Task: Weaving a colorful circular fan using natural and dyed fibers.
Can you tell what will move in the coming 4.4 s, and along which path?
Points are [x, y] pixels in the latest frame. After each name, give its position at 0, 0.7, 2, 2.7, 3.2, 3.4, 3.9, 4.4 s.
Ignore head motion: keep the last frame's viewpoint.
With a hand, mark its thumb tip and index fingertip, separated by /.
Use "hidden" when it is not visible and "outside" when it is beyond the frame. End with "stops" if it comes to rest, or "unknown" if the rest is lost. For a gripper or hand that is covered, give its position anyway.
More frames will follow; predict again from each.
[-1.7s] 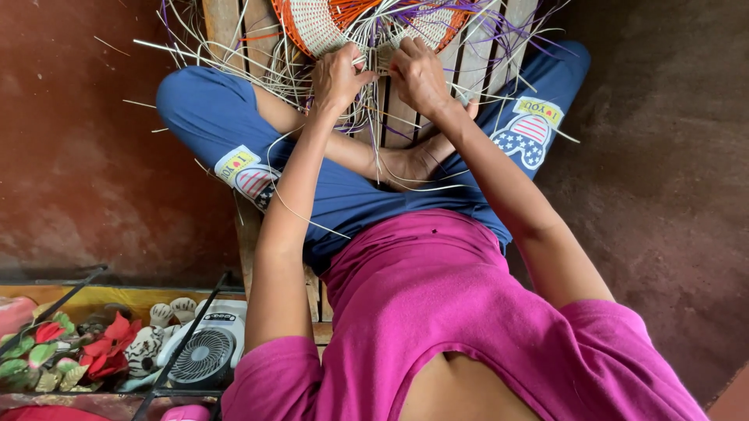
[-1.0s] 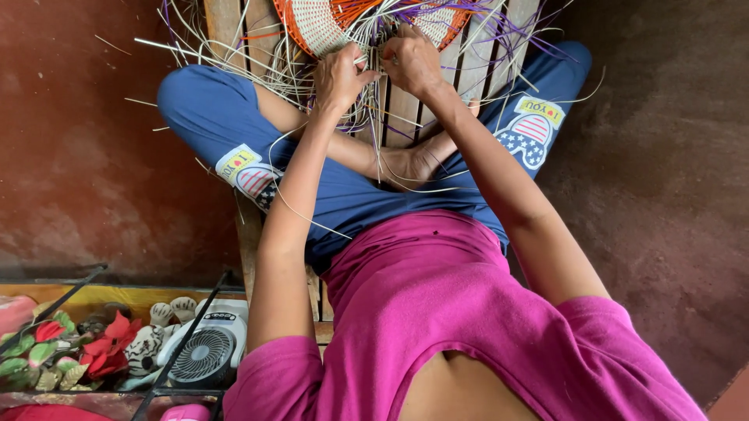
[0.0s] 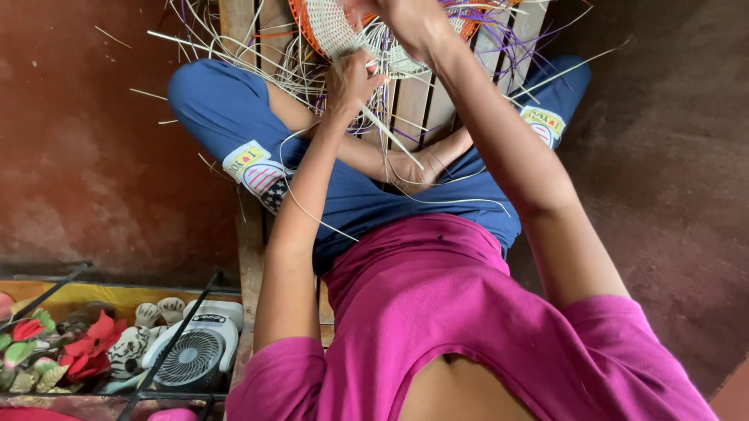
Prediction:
round woven fan with orange, white and purple fibers: [365, 16] [380, 13] outside [379, 7] [379, 12] [382, 11] [389, 8] [390, 8]
left hand: [386, 77]/[371, 67] [369, 69]/[357, 70] [378, 52]/[393, 47] [350, 61]/[347, 72] [345, 60]/[345, 70] [348, 52]/[348, 64] [401, 53]/[399, 63] [389, 45]/[383, 58]

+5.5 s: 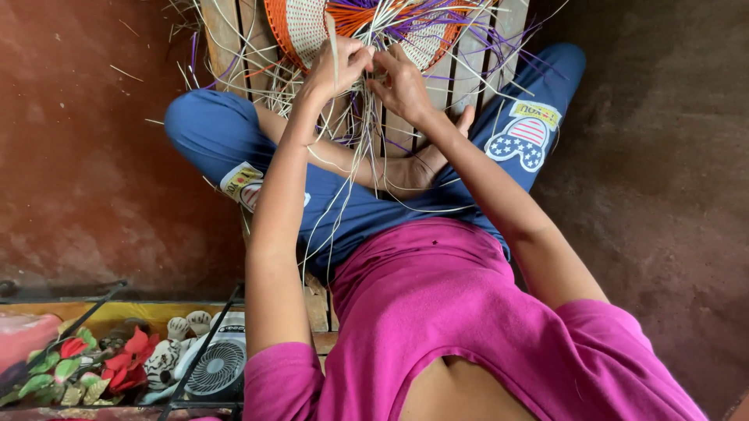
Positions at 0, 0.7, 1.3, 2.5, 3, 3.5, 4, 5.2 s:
round woven fan with orange, white and purple fibers: [363, 16] [362, 21] [365, 21] [368, 21] [368, 26] [368, 29] [370, 29] [366, 34]
left hand: [373, 49]/[371, 71] [372, 64]/[369, 80] [372, 64]/[362, 71] [371, 64]/[362, 73] [340, 43]/[333, 50] [331, 36]/[324, 48] [386, 104]/[367, 119] [380, 149]/[379, 156]
right hand: [371, 79]/[372, 62] [382, 58]/[373, 59] [381, 59]/[372, 58] [375, 84]/[385, 97] [403, 92]/[415, 100] [405, 97]/[414, 107] [380, 137]/[381, 138] [363, 96]/[373, 95]

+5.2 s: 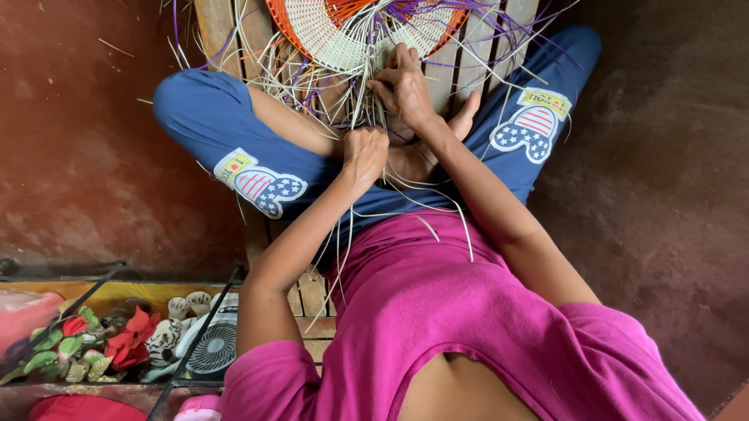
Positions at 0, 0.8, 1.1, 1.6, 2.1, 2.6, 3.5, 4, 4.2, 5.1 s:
round woven fan with orange, white and purple fibers: [367, 14] [368, 7] outside outside outside outside outside outside outside outside
left hand: [381, 137]/[379, 145] [346, 70]/[347, 76] [362, 70]/[355, 63] [354, 70]/[353, 69] [364, 81]/[361, 91] [362, 72]/[351, 79] [379, 111]/[374, 113] [359, 69]/[356, 72] [353, 63]/[352, 71] [367, 71]/[358, 73]
right hand: [363, 82]/[374, 81] [369, 80]/[379, 84] [372, 79]/[381, 83] [373, 78]/[381, 83] [373, 77]/[383, 83] [373, 79]/[383, 82] [370, 79]/[383, 86] [371, 84]/[385, 89] [370, 81]/[387, 88] [378, 77]/[390, 85]

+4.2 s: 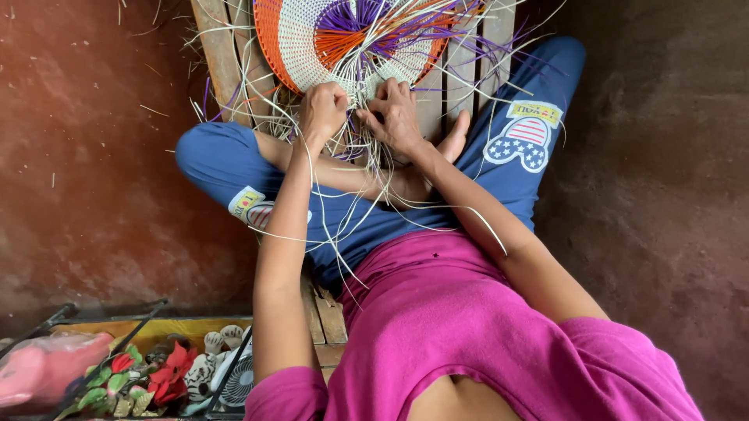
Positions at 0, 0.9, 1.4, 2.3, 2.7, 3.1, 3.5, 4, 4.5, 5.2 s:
round woven fan with orange, white and purple fibers: [353, 28] [353, 34] [353, 36] [354, 41] [354, 47] stops
left hand: [344, 99]/[344, 106] [356, 104]/[349, 107] [359, 108]/[348, 100] [349, 110]/[346, 117] [344, 114]/[349, 114] [361, 111]/[350, 117] [356, 110]/[340, 123] [358, 109]/[341, 123] [357, 111]/[341, 124] [358, 113]/[348, 121]
right hand: [356, 112]/[374, 116] [366, 108]/[378, 114] [362, 106]/[376, 112] [366, 122]/[372, 124] [370, 138]/[367, 135] [364, 137]/[364, 134] [375, 85]/[371, 81] [382, 102]/[388, 111] [390, 96]/[384, 96] [308, 81]/[315, 93]

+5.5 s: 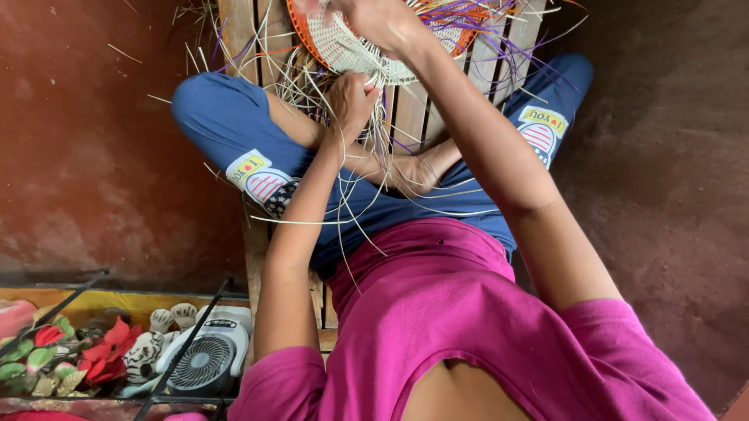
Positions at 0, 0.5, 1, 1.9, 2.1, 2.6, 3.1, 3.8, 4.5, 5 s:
left hand: [373, 91]/[364, 97] [378, 89]/[365, 97] [377, 90]/[367, 89] [384, 97]/[375, 102] [410, 97]/[390, 109] [420, 85]/[436, 80] [288, 70]/[294, 77] [379, 69]/[371, 81] [359, 68]/[357, 79] [377, 86]/[367, 75]
right hand: [320, 13]/[303, 16] [406, 97]/[407, 101] [415, 78]/[397, 76] [385, 84]/[376, 69] [377, 85]/[380, 75] [381, 90]/[386, 93] [385, 87]/[375, 82] [385, 88]/[378, 89] [437, 56]/[432, 55] [567, 20]/[609, 7]

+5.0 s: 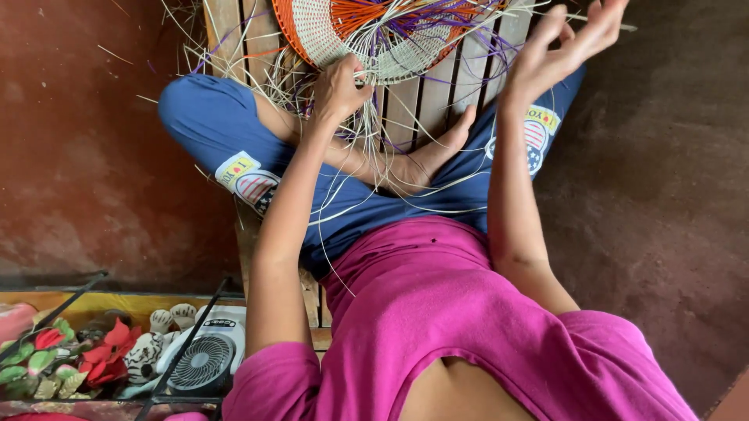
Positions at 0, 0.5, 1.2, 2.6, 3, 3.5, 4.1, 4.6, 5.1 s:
round woven fan with orange, white and purple fibers: [370, 16] [374, 14] [371, 14] outside outside outside outside outside outside
left hand: [370, 85]/[360, 74] [371, 81]/[362, 80] [350, 74]/[344, 81] [374, 67]/[375, 70] [366, 58]/[368, 64] [375, 67]/[377, 69] [379, 74]/[381, 70] [338, 49]/[335, 56] [336, 47]/[333, 54]
right hand: [559, 15]/[602, 1] [380, 77]/[385, 82] [397, 75]/[397, 84] [382, 69]/[377, 62] [380, 76]/[374, 75] [384, 79]/[391, 72] [382, 74]/[385, 85] [399, 85]/[407, 96] [406, 92]/[413, 104]

